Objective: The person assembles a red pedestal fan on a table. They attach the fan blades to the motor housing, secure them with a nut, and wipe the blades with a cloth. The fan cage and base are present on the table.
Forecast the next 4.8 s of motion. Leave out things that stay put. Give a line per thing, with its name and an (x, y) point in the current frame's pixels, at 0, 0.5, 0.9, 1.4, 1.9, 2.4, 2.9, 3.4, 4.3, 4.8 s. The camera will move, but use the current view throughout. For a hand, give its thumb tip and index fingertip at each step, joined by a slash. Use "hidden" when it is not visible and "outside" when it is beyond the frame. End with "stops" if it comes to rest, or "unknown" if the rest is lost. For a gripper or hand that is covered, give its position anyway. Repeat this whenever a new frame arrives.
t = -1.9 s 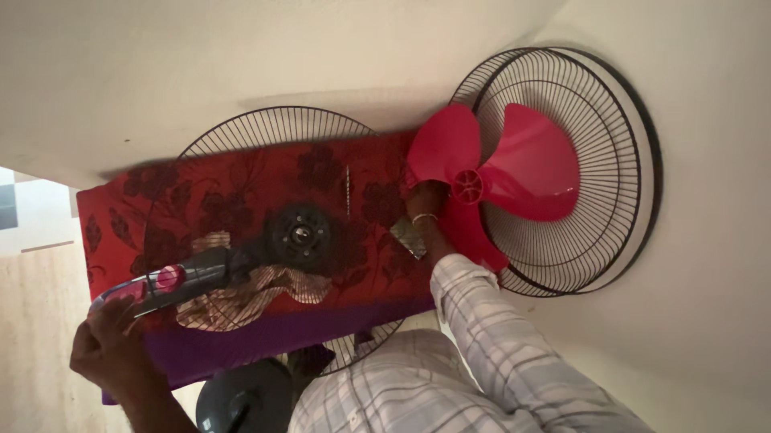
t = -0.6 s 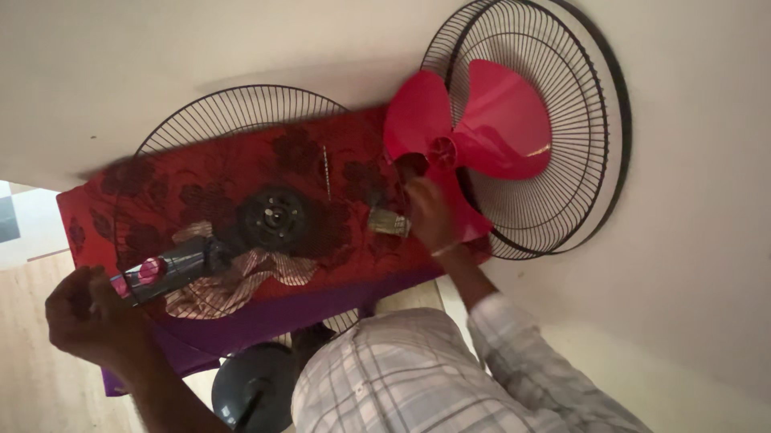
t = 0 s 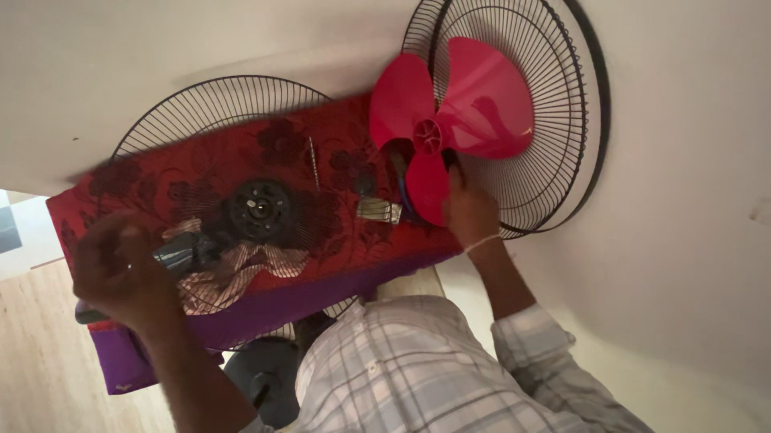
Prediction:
red three-blade fan propeller: (428, 136) (413, 143) (387, 148) (382, 155) (433, 134) (436, 144) (423, 123) (283, 185) (149, 299) (206, 275)
left hand: (132, 231)/(133, 226) (173, 222)/(174, 213) (264, 212)/(257, 190) (375, 223)/(374, 163) (375, 225)/(375, 183) (367, 226)/(367, 189) (385, 205)/(363, 153) (252, 225)/(260, 177) (28, 181)/(28, 142) (19, 305)/(18, 273)
right hand: (446, 200)/(454, 169) (436, 194)/(437, 193) (406, 207)/(411, 201) (407, 212)/(400, 182) (442, 189)/(445, 170) (451, 194)/(455, 172) (438, 182)/(445, 153) (416, 178)/(410, 152) (361, 96)/(363, 91) (372, 99)/(377, 96)

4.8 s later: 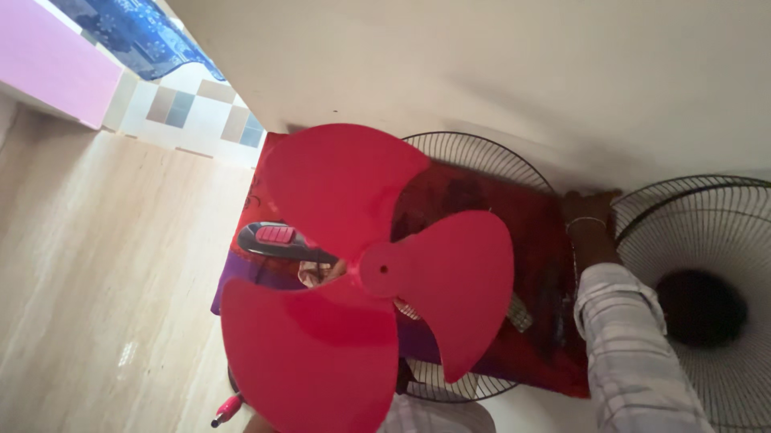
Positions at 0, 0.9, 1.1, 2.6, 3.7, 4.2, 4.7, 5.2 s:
red three-blade fan propeller: (381, 269) (401, 256) (408, 259) (508, 261) (672, 346) (734, 374) (671, 329) (672, 309)
left hand: (292, 217)/(294, 187) (360, 268)/(358, 245) (363, 269)/(362, 247) (517, 349)/(515, 297) (663, 432)/(681, 342) outside/(768, 391) outside/(663, 421) outside/(600, 432)
right hand: (576, 211)/(580, 211) (571, 213)/(577, 212) (570, 214)/(577, 212) (611, 356)/(593, 345) outside outside (705, 418)/(702, 420) (698, 384)/(749, 395)

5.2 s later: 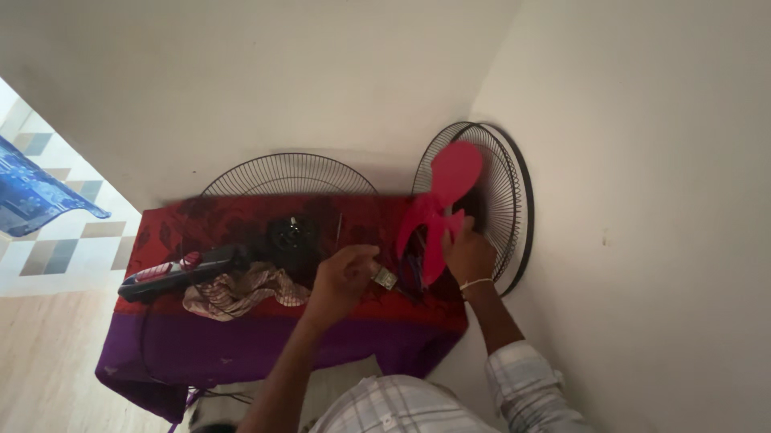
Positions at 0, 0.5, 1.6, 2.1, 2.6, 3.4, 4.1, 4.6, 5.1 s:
red three-blade fan propeller: (438, 216) (437, 221) (438, 234) (438, 243) stops
black plastic locking nut: hidden hidden hidden hidden hidden (319, 257) (306, 246) (292, 227) (286, 229)
left hand: (371, 268)/(373, 252) (392, 299)/(395, 289) (461, 344)/(462, 317) (460, 349)/(469, 341) (451, 348)/(462, 341) (321, 284)/(301, 254) (310, 263)/(289, 238) (266, 265)/(252, 241) (211, 287)/(205, 271)
right hand: (446, 232)/(468, 224) (452, 249)/(480, 234) (480, 248)/(483, 237) (442, 277)/(437, 271) (434, 272)/(435, 266) (335, 254)/(323, 239) (328, 234)/(309, 231) (290, 239)/(285, 218) (292, 238)/(277, 216)

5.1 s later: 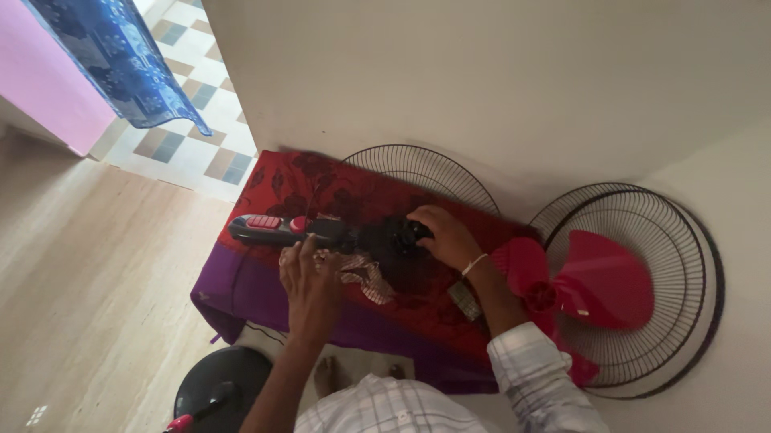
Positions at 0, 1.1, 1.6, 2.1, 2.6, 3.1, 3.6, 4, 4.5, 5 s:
left hand: (336, 273)/(336, 256) (374, 273)/(373, 251) (390, 278)/(387, 254) (392, 262)/(387, 233) (391, 257)/(392, 243) (388, 259)/(386, 246) (395, 258)/(389, 228) (389, 256)/(384, 239) (383, 258)/(376, 247) (384, 261)/(380, 245)
right hand: (417, 244)/(411, 217) (410, 248)/(405, 208) (408, 249)/(404, 210) (409, 250)/(407, 212) (410, 253)/(409, 207) (424, 248)/(417, 207) (403, 253)/(407, 208) (414, 249)/(412, 205) (412, 248)/(411, 204) (406, 249)/(410, 203)

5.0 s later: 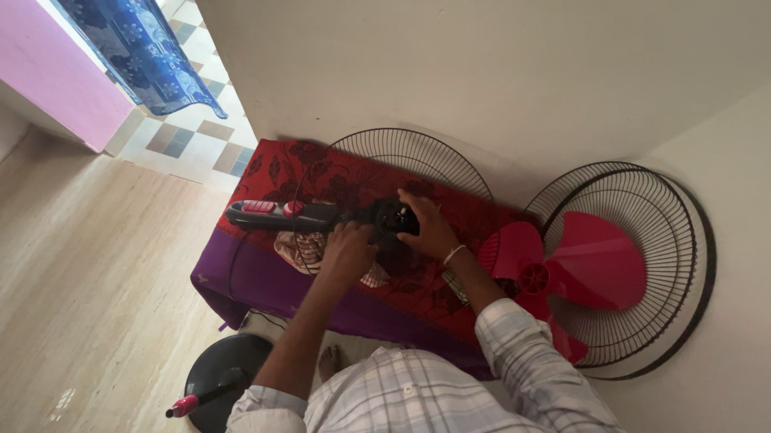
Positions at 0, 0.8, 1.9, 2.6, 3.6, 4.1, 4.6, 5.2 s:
left hand: (374, 249)/(370, 233) (377, 246)/(374, 234) (376, 251)/(372, 234) (368, 249)/(366, 236) (332, 253)/(326, 229) stops
right hand: (398, 237)/(401, 190) (381, 229)/(398, 192) (393, 229)/(398, 202) (382, 213)/(411, 208) (388, 225)/(403, 204) stops

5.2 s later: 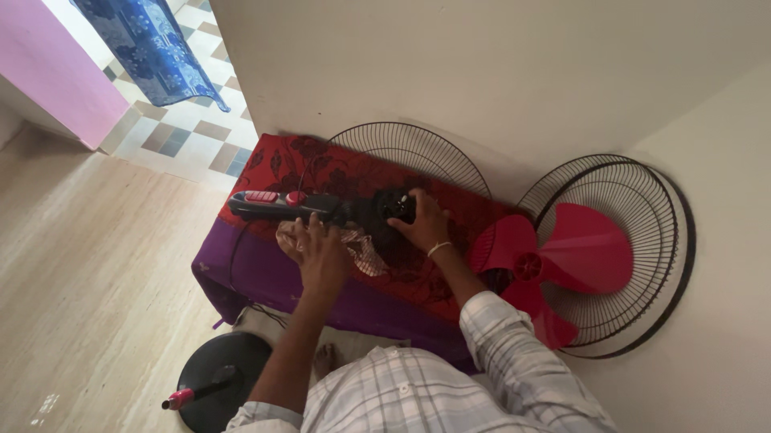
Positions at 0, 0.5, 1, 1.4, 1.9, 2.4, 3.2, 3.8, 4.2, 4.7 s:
left hand: (338, 245)/(333, 221) (351, 245)/(348, 225) (359, 251)/(354, 234) (357, 252)/(354, 236) (359, 253)/(360, 231) (369, 262)/(371, 245) (371, 266)/(375, 242) (373, 267)/(375, 244) (371, 264)/(372, 245) (374, 263)/(373, 251)
right hand: (390, 223)/(409, 197) (386, 214)/(413, 205) (384, 213)/(407, 199) (390, 218)/(408, 195) (382, 217)/(412, 211) (399, 219)/(411, 201) (398, 217)/(418, 211) (392, 213)/(415, 203) (387, 208)/(413, 210) (394, 223)/(411, 204)

